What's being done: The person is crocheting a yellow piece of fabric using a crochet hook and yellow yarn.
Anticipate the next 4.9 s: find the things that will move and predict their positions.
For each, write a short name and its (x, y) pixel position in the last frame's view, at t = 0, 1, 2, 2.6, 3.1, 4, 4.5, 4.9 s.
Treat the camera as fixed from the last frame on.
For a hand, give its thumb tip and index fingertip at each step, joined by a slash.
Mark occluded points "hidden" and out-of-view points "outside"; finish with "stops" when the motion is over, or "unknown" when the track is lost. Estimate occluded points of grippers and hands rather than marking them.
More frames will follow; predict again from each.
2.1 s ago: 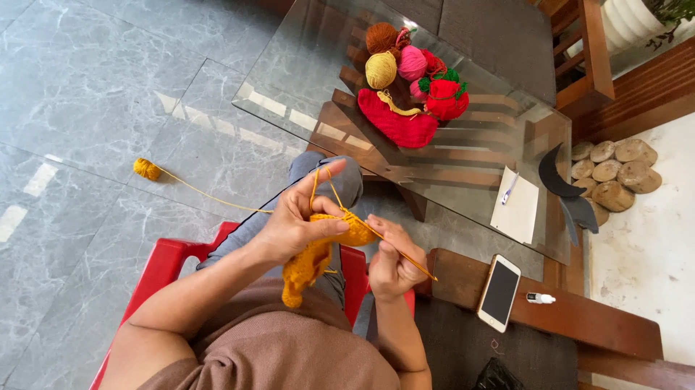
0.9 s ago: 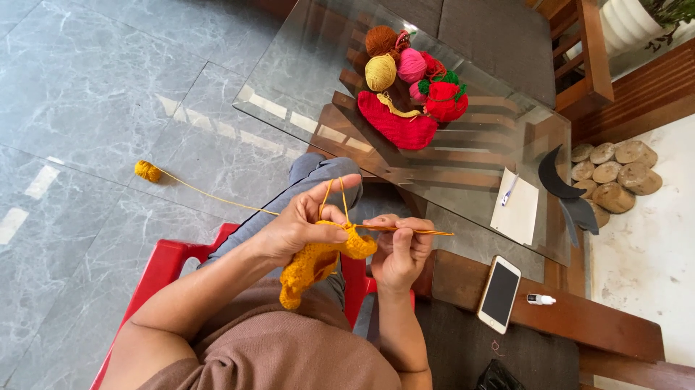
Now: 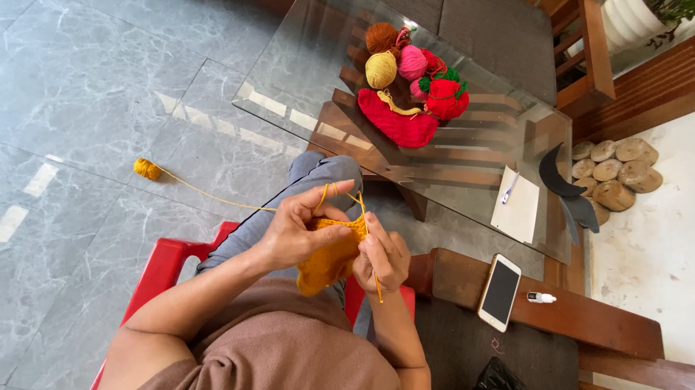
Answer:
yellow crocheted fabric piece: (329, 256) (338, 245) (326, 252) (338, 249) (344, 247) (349, 260) (325, 255) (317, 250)
orange crochet hook: (370, 247) (403, 245) (398, 264) (401, 234) (405, 228) (398, 243) (368, 238) (408, 258)
left hand: (348, 234)/(350, 183) (343, 233)/(352, 196) (348, 233)/(348, 205) (356, 237)/(349, 166) (300, 196)/(298, 226) (339, 277)/(368, 197) (358, 239)/(357, 184) (347, 235)/(352, 201)
right hand: (363, 243)/(364, 239) (402, 243)/(399, 240) (391, 256)/(375, 244) (396, 230)/(393, 230) (403, 226)/(396, 228) (395, 243)/(395, 240) (380, 250)/(373, 255) (410, 260)/(405, 254)

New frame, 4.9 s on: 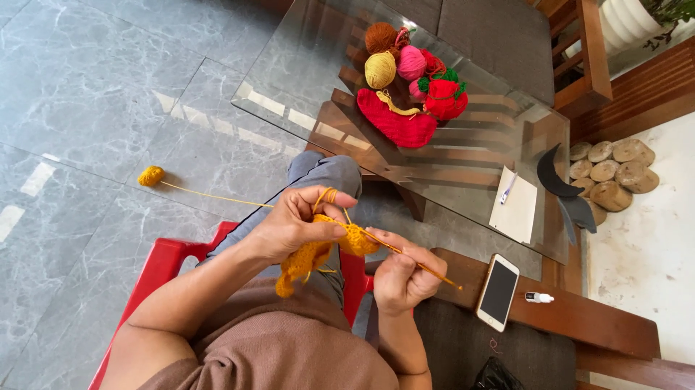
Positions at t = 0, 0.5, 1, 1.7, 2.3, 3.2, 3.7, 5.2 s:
yellow crocheted fabric piece: (317, 249) (328, 253) (333, 258) (350, 261) (342, 226) (306, 264) (349, 250) (333, 256)
orange crochet hook: (408, 258) (400, 237) (396, 236) (399, 233) (369, 235) (395, 246) (403, 227) (413, 241)
small golden-yellow yarn ball: (151, 175) (151, 175) (151, 175) (157, 183) (165, 189) stops
left hand: (347, 234)/(352, 201) (349, 240)/(350, 219) (326, 238)/(320, 241) (342, 291)/(371, 198) (357, 238)/(344, 164) (323, 243)/(346, 210) (343, 223)/(341, 224) (343, 240)/(354, 202)
right hand: (410, 260)/(405, 254) (401, 235)/(393, 234) (392, 236)/(384, 238) (397, 232)/(390, 234) (360, 238)/(358, 236) (403, 247)/(396, 243) (413, 225)/(406, 226) (422, 242)/(414, 240)

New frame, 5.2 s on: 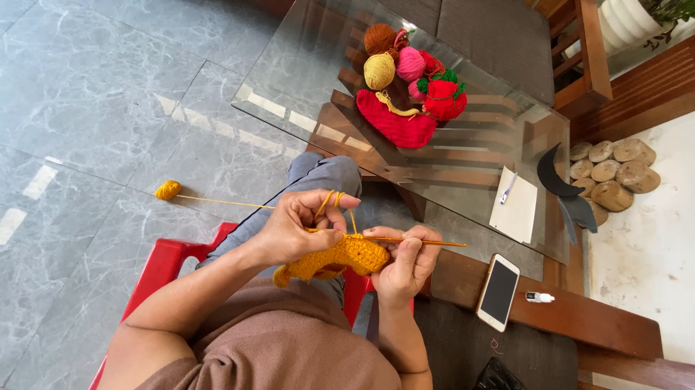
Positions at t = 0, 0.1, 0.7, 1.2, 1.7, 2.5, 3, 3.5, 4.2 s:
yellow crocheted fabric piece: (332, 256) (333, 256) (344, 241) (327, 250) (334, 254) (318, 250) (335, 246) (342, 257) (355, 274)
orange crochet hook: (413, 241) (411, 242) (371, 258) (385, 264) (406, 253) (360, 272) (395, 230) (392, 237) (398, 246)
left hand: (342, 240)/(354, 203) (341, 239)/(354, 203) (345, 230)/(356, 213) (343, 223)/(341, 201) (349, 224)/(339, 204) (344, 219)/(327, 199) (336, 211)/(347, 169) (329, 238)/(318, 244) (352, 235)/(368, 172)
right hand: (422, 242)/(414, 240) (420, 243)/(413, 240) (363, 256)/(357, 244) (383, 265)/(368, 248) (411, 248)/(408, 253) (355, 260)/(351, 262) (400, 229)/(396, 233) (398, 234)/(392, 236) (397, 246)/(392, 247)

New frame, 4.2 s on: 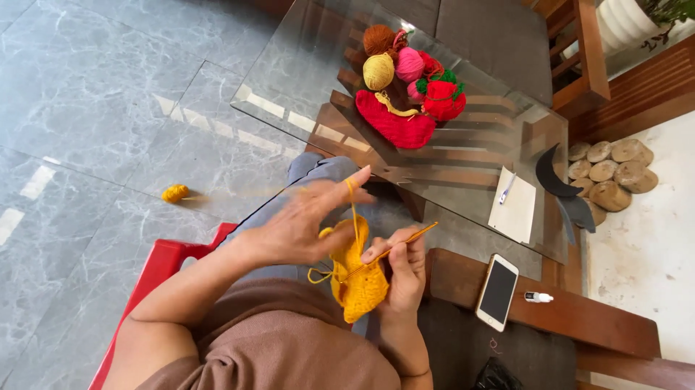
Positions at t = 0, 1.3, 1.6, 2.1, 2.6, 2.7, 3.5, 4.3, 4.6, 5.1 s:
yellow crocheted fabric piece: (356, 273) (332, 266) (322, 256) (318, 258) (325, 271) (325, 262) (311, 261) (314, 263) (309, 263) (335, 241)
orange crochet hook: (400, 245) (380, 240) (400, 252) (407, 259) (376, 245) (379, 238) (402, 274) (403, 256) (405, 257) (391, 236)
left hand: (354, 234)/(369, 171) (372, 232)/(340, 161) (364, 243)/(338, 155) (352, 237)/(344, 157) (368, 244)/(351, 171) (361, 239)/(349, 167) (342, 244)/(365, 191) (336, 237)/(359, 199) (334, 236)/(357, 200) (356, 229)/(357, 223)
right hand: (398, 245)/(394, 246) (371, 233)/(376, 237) (384, 241)/(384, 238) (411, 263)/(411, 258) (371, 246)/(373, 250) (379, 249)/(378, 248) (400, 276)/(401, 271) (407, 260)/(404, 256) (414, 262)/(408, 260) (370, 254)/(396, 209)

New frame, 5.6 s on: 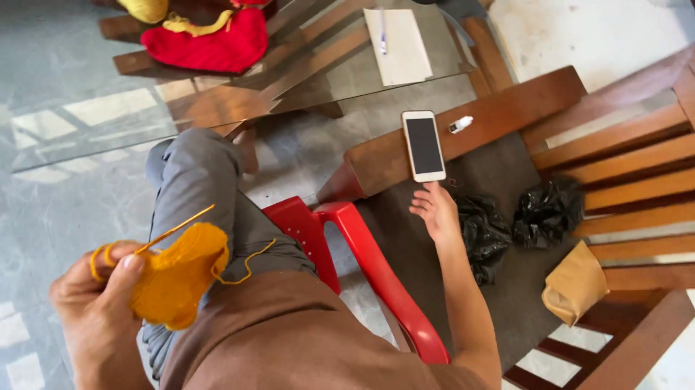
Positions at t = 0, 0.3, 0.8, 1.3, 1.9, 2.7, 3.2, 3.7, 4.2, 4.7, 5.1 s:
yellow crocheted fabric piece: (176, 277) (193, 262) (215, 251) (214, 247) (212, 249) (222, 238) (214, 242) (213, 242) (208, 245) stops
orange crochet hook: (169, 232) (186, 220) (217, 211) (221, 208) (227, 208) (235, 198) (228, 198) (226, 201) (217, 203) stops
white smartphone: (424, 146) (424, 146) (424, 146) (424, 146) (442, 204) (439, 206) (436, 205) (423, 214) stops
left hand: (137, 259)/(136, 257) (154, 243)/(151, 239) (186, 228)/(184, 221) (189, 221)/(186, 216) (191, 220)/(191, 216) (205, 207)/(203, 205) (192, 208)/(188, 207) (189, 211)/(186, 209) (184, 214)/(180, 210) stops
right hand: (434, 182)/(424, 185) (435, 181)/(426, 187) (447, 208)/(436, 213) (454, 232)/(438, 238) (444, 230)/(456, 231) (461, 203)/(457, 214) (437, 235)/(441, 232) (414, 246)/(421, 237) (410, 244)/(417, 237) (411, 244)/(421, 237) (416, 246)/(426, 237)

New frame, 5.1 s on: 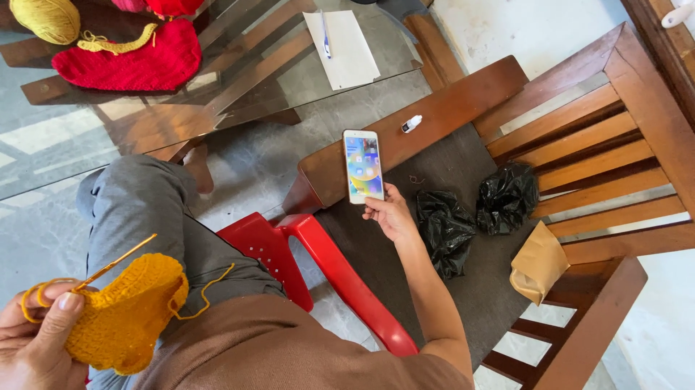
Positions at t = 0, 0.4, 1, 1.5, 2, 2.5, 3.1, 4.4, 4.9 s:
yellow crocheted fabric piece: (126, 312) (127, 312) (127, 312) (132, 308) (134, 308) (132, 311) (133, 314) (146, 312) (132, 337)
orange crochet hook: (113, 263) (117, 262) (119, 260) (130, 254) (132, 253) (129, 258) (128, 262) (161, 267) (158, 269)
left hand: (73, 297)/(68, 294) (76, 298)/(70, 294) (77, 297)/(74, 294) (85, 287)/(78, 291) (88, 287)/(84, 282) (83, 293)/(79, 290) (84, 296)/(80, 292) (118, 293)/(117, 294) (105, 302)/(98, 296)
right hand: (366, 201)/(373, 186) (379, 193)/(393, 178) (356, 208)/(366, 180) (362, 200)/(377, 176) (349, 202)/(363, 173) (363, 202)/(377, 175) (332, 229)/(329, 232) (276, 242)/(273, 229) (116, 309)/(99, 293)

